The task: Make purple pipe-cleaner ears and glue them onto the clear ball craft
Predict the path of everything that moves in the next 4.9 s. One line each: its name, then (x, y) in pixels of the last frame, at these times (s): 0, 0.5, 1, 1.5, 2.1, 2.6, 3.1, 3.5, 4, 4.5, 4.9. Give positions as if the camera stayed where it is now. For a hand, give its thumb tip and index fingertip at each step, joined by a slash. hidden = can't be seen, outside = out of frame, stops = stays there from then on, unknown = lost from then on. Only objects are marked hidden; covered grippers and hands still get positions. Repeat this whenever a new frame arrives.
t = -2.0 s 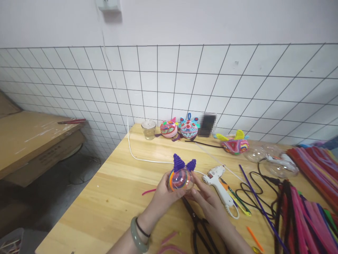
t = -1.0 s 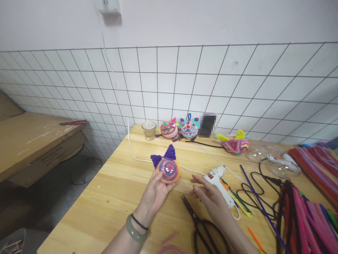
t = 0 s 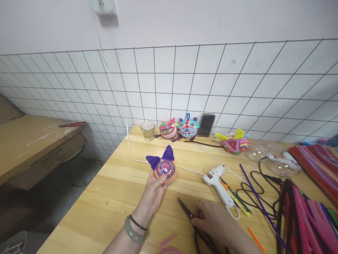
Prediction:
purple pipe cleaner: (261, 206) (261, 206) (261, 206) (261, 206) (259, 195) (259, 197) (239, 187) (217, 189) (207, 195) (210, 195) (212, 202)
right hand: (198, 220)/(199, 224) (196, 218)/(198, 223) (197, 201)/(199, 208) (214, 188)/(218, 199) (247, 185)/(244, 190) (262, 198)/(252, 194) (238, 191)/(231, 187) (219, 192)/(211, 189) (213, 198)/(204, 197) (213, 197)/(205, 195) (208, 199)/(200, 191)

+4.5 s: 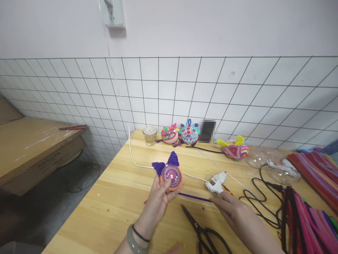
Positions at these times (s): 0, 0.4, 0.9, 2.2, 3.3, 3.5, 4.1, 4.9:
clear ball craft with purple ears: (171, 176) (173, 177) (177, 179) (176, 180) (179, 183) stops
purple pipe cleaner: (215, 202) (218, 209) (214, 214) (216, 205) (216, 206) (216, 205) (216, 206) (214, 207)
left hand: (171, 178)/(169, 173) (175, 180)/(170, 172) (176, 183)/(174, 173) (179, 185)/(172, 174) (183, 188)/(176, 173) (183, 188)/(175, 173) (183, 189)/(176, 175) (179, 183)/(176, 176)
right hand: (217, 204)/(209, 202) (213, 206)/(204, 198) (188, 202)/(182, 203) (195, 200)/(192, 205) (194, 201)/(190, 205) (194, 201)/(190, 204) (194, 201)/(189, 204) (193, 202)/(189, 208)

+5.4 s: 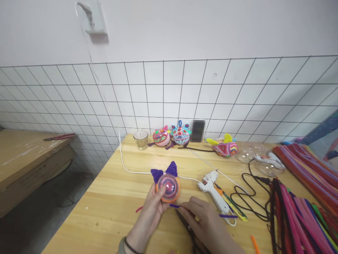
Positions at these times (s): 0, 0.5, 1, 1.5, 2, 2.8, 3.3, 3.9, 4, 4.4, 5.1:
clear ball craft with purple ears: (168, 188) (168, 190) (170, 194) (173, 194) (175, 193) stops
left hand: (166, 185)/(167, 181) (166, 186)/(167, 183) (171, 189)/(170, 183) (176, 196)/(175, 186) (180, 204)/(176, 183) (177, 199)/(176, 185) (178, 201)/(175, 183) (177, 200)/(175, 185) (176, 199)/(175, 185) (174, 197)/(175, 185) (176, 201)/(175, 185)
right hand: (182, 208)/(178, 212) (181, 210)/(175, 211) (180, 210)/(175, 213) (182, 207)/(178, 211) (185, 207)/(181, 210) (184, 206)/(182, 208) (185, 205)/(183, 208) (186, 206)/(183, 207) (186, 206)/(183, 208) (185, 210)/(182, 214) (185, 209)/(184, 216)

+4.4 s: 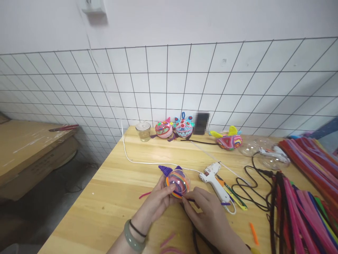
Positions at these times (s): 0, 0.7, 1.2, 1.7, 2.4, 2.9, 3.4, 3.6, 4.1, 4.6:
purple pipe cleaner: (200, 200) (199, 201) (199, 202) (198, 202) (198, 203) (198, 203) (198, 200) (197, 199) (192, 194) (193, 194)
left hand: (176, 186)/(177, 175) (177, 190)/(176, 175) (181, 196)/(177, 173) (180, 191)/(177, 175) (178, 189)/(176, 175) (178, 189)/(176, 174) (175, 185)/(176, 173) (172, 182)/(176, 173) (170, 181)/(176, 175) (171, 184)/(178, 178)

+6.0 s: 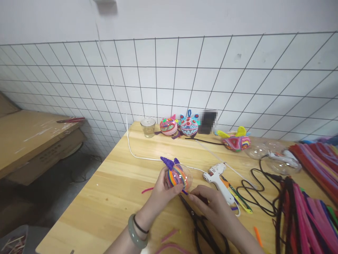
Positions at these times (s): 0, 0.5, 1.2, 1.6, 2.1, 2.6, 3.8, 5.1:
clear ball craft with purple ears: (178, 178) (182, 182) (182, 183) (182, 183) (182, 183) (181, 188) (165, 166) (177, 175)
purple pipe cleaner: (193, 197) (192, 201) (192, 201) (192, 201) (192, 202) (191, 207) (196, 176) (254, 200)
left hand: (182, 185)/(177, 168) (178, 192)/(179, 172) (178, 198)/(182, 175) (178, 198)/(181, 174) (179, 200)/(181, 175) (176, 208)/(183, 180) (160, 170)/(164, 162) (176, 182)/(173, 167)
right hand: (189, 196)/(187, 202) (189, 199)/(186, 201) (188, 201)/(184, 204) (187, 201)/(185, 206) (187, 202)/(183, 204) (187, 205)/(184, 207) (207, 179)/(202, 181) (295, 215)/(296, 211)

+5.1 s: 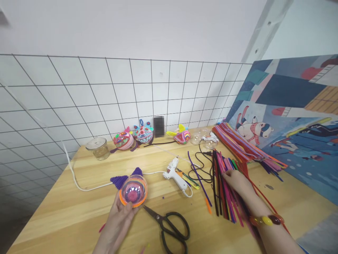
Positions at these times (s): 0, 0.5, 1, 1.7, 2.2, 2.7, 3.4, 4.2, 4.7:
clear ball craft with purple ears: (133, 190) (134, 192) (133, 192) (130, 190) (130, 191) (133, 192) (135, 194) (138, 195) (140, 198)
pink pipe cleaner: hidden (236, 190) (224, 190) (200, 188) (160, 218) (159, 217) (162, 208) (161, 200) (158, 200)
left hand: (131, 199)/(129, 184) (131, 200)/(130, 185) (129, 201)/(131, 186) (125, 195)/(131, 185) (126, 201)/(127, 184) (131, 204)/(129, 184) (131, 196)/(137, 187) (131, 195)/(141, 189) (128, 198)/(144, 195)

